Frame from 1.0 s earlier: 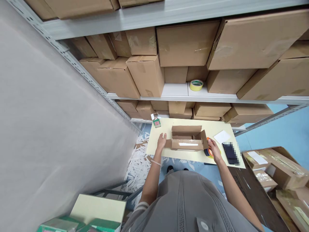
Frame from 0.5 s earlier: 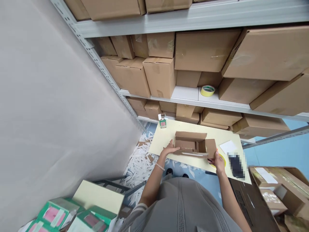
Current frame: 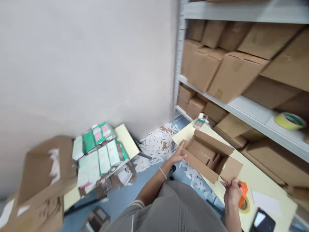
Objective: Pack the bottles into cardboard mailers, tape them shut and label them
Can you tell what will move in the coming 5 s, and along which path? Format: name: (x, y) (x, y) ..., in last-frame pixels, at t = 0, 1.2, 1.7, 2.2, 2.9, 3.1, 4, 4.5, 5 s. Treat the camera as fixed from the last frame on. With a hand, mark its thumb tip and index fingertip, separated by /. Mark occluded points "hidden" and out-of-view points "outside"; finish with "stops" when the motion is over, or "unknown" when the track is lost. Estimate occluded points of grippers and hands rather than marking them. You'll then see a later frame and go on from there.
small cardboard mailer box: (208, 157) (87, 158) (108, 148) (105, 151) (94, 151) (107, 151) (173, 154) (213, 155) (216, 155)
crumpled white packing paper: hidden hidden hidden (42, 164) (73, 160) (92, 158) (171, 153) (208, 155) (211, 152)
left hand: (190, 156)/(185, 142) (58, 185)/(50, 175) (39, 161)/(35, 161) (35, 165)/(37, 164) (56, 161)/(63, 155) (45, 166)/(50, 155) (145, 153)/(149, 138) (194, 150)/(197, 138) (196, 152)/(200, 139)
right hand: (233, 177)/(231, 179) (113, 149)/(119, 147) (115, 150)/(122, 150) (112, 152)/(118, 153) (104, 153)/(111, 153) unknown

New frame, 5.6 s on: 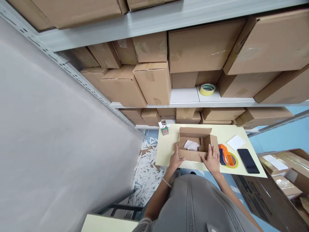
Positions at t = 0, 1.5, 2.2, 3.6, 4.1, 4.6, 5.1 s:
green product carton: (165, 129) (174, 126) (196, 141) (195, 143) stops
left hand: (186, 160)/(177, 145) (168, 132)/(170, 124) (190, 146)/(193, 139) (185, 144)/(189, 142) (172, 145)/(170, 144) (186, 156)/(177, 142) (182, 153)/(182, 143)
right hand: (201, 154)/(210, 145) (198, 158)/(206, 143) (200, 156)/(208, 143) (201, 156)/(207, 143) (205, 154)/(214, 143) (216, 152)/(224, 143) (207, 156)/(209, 143)

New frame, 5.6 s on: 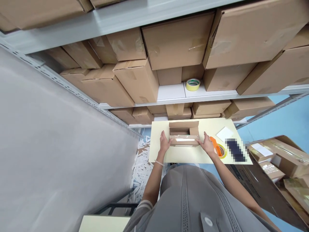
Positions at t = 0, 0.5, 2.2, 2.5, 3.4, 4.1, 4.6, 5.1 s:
orange and blue tape dispenser: (218, 148) (218, 148) (218, 136) (199, 134) (192, 135) (190, 134) stops
left hand: (173, 139)/(164, 129) (185, 132)/(184, 124) (186, 144)/(186, 135) (186, 144)/(186, 136) unknown
right hand: (197, 138)/(205, 132) (197, 139)/(203, 134) (227, 132)/(225, 135) (204, 125)/(206, 132) (197, 127)/(201, 134) stops

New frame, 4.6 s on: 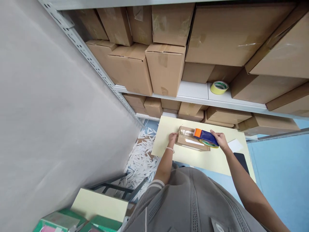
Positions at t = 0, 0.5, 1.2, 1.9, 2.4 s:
orange and blue tape dispenser: (206, 137) (206, 138) (210, 138) (234, 145) (217, 141)
right hand: (210, 131)/(214, 140) (210, 131)/(214, 140) (212, 131)/(214, 139) (234, 139)/(238, 143) (216, 135)/(219, 140)

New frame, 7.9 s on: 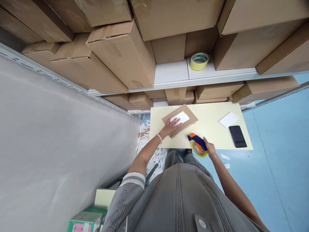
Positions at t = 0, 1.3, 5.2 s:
orange and blue tape dispenser: (198, 144) (216, 131) (216, 131)
left hand: (171, 137)/(182, 124) (171, 137)/(182, 123) (165, 125)/(171, 123)

